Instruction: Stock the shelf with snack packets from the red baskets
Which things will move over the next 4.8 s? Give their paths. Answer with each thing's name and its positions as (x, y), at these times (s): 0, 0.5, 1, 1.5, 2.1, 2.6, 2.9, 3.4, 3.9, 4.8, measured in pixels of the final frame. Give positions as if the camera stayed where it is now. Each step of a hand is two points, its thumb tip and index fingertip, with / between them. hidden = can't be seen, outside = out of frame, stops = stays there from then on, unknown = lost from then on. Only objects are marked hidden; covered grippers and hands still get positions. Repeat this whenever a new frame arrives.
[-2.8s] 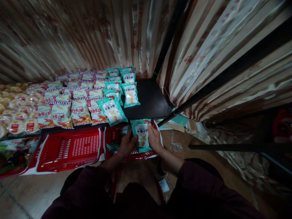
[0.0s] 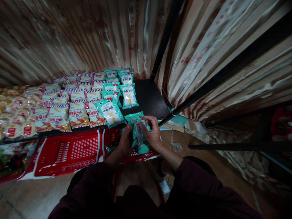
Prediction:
teal snack packet: (137, 130) (135, 125) (134, 122) (137, 120) (138, 117) (138, 118) (138, 118) (138, 119) (137, 119) (136, 112)
left hand: (133, 126)/(138, 121) (134, 126)/(133, 119) (136, 127)/(134, 123) (133, 120)/(137, 118) (133, 117)/(135, 114) (136, 120)/(136, 115) (137, 120)/(136, 115) (139, 119)/(137, 115) (137, 118)/(136, 112) (138, 114)/(130, 108)
right hand: (141, 124)/(144, 118) (141, 123)/(144, 116) (141, 125)/(142, 118) (147, 123)/(145, 116) (148, 121)/(144, 118) (148, 123)/(145, 116) (146, 125)/(143, 115) (143, 125)/(142, 116) (144, 123)/(144, 113) (141, 119)/(141, 110)

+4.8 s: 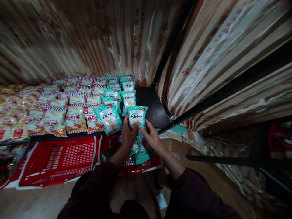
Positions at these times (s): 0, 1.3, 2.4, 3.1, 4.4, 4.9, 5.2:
teal snack packet: (136, 120) (132, 109) (131, 109) stops
left hand: (139, 123)/(130, 115) (134, 125)/(131, 112) (133, 124)/(129, 111) (132, 129)/(135, 118) (118, 158)/(118, 155) (117, 153)/(117, 155) (118, 145)/(117, 146)
right hand: (141, 128)/(142, 118) (137, 115)/(138, 110) (134, 114)/(137, 107) (138, 117)/(139, 113) (117, 159)/(113, 156) (114, 151)/(113, 156) (121, 141)/(121, 143)

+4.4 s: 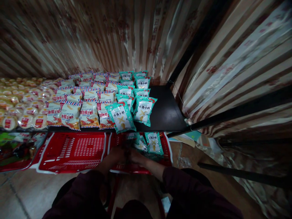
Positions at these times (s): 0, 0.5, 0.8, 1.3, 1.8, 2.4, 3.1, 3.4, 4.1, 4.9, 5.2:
teal snack packet: (140, 143) (140, 143) (140, 143) (135, 149) (140, 149) (144, 153) (151, 153) (153, 152) (150, 135) (152, 121) (158, 119)
left hand: (127, 157)/(127, 153) (126, 152)/(125, 154) (127, 144)/(126, 145) (131, 142)/(131, 136) (136, 137)/(136, 135) (139, 139)/(138, 140) (145, 144)/(146, 140) (149, 148)/(149, 142) (146, 133)/(145, 129) (145, 122)/(138, 111) (150, 127)/(153, 119)
right hand: (126, 158)/(121, 154) (124, 149)/(123, 154) (131, 140)/(130, 142) (134, 139)/(135, 138) (139, 134)/(140, 138) unknown

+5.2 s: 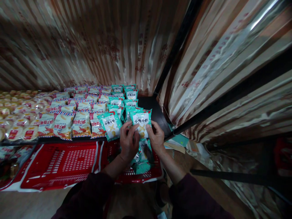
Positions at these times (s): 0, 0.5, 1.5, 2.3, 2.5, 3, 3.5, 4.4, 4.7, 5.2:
teal snack packet: (141, 124) (140, 124) (140, 126) (139, 126) (139, 126) (140, 129) (140, 132) (144, 133) (144, 133) (145, 131)
left hand: (135, 132)/(137, 125) (137, 132)/(137, 123) (144, 134)/(142, 125) (137, 142)/(139, 133) (138, 142)/(139, 133) (138, 145)/(137, 133) unknown
right hand: (147, 126)/(146, 122) (148, 128)/(146, 123) (145, 129)/(147, 122) (149, 126)/(149, 119) (149, 126)/(149, 120) (151, 129)/(146, 127) (150, 134)/(148, 128) (155, 134)/(150, 134) (156, 133)/(149, 133) (147, 136)/(146, 129)

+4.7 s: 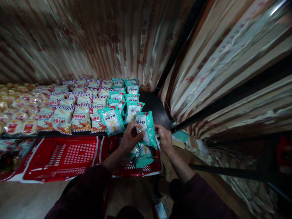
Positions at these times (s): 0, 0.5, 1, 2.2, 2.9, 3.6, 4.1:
teal snack packet: (145, 129) (147, 126) (141, 119) (135, 118) stops
left hand: (143, 133)/(140, 130) (144, 134)/(145, 130) (133, 128)/(138, 121) (133, 123)/(126, 112) (134, 126)/(129, 114) (133, 127)/(135, 117) (132, 129)/(136, 119)
right hand: (158, 129)/(150, 129) (148, 132)/(148, 125) (142, 123)/(141, 119) (137, 121)/(138, 114) (137, 119)/(138, 114) (136, 121)/(140, 112) (139, 121)/(142, 114)

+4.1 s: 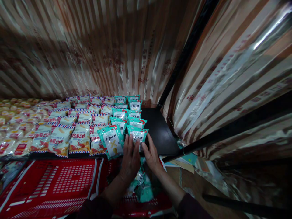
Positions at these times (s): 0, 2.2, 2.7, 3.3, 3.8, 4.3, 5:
teal snack packet: hidden (133, 166) (134, 164) (133, 173) (133, 177) (131, 185) (148, 205)
right hand: (143, 143)/(146, 133) (136, 164)/(134, 164) (140, 161)/(140, 162) (138, 161)/(139, 160) (138, 166)/(141, 165) (136, 178)/(137, 176) (150, 188)/(147, 182)

